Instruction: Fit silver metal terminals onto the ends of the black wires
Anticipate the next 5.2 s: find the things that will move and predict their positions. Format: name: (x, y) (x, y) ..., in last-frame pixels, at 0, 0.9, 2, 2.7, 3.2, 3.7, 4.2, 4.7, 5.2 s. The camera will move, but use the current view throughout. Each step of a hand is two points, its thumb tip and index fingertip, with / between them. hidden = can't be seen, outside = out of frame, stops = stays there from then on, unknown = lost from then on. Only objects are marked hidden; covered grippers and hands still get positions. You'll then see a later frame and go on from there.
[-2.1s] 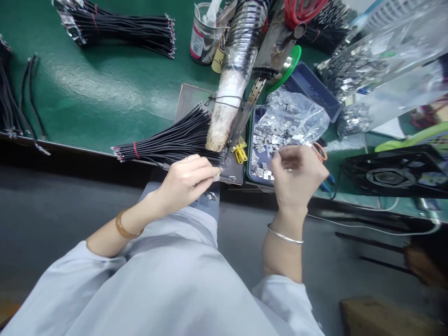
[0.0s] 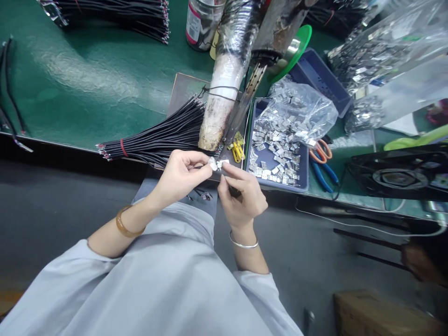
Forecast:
right hand: (220, 175)/(219, 182) (222, 170)/(221, 175) (221, 169)/(220, 174) (221, 169)/(222, 175) (220, 167)/(221, 174) (219, 166)/(220, 172) (264, 181)/(275, 175) (222, 171)/(222, 175) (223, 167)/(223, 171)

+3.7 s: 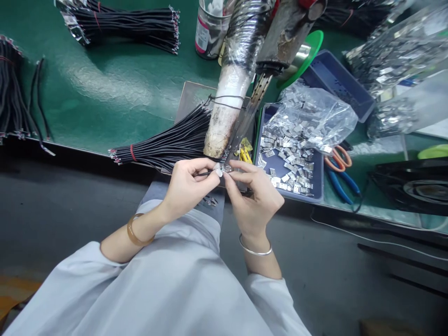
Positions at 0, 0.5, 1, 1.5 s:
right hand: (225, 172)/(225, 179) (271, 191)/(282, 186) (228, 177)/(227, 182) (229, 174)/(228, 178)

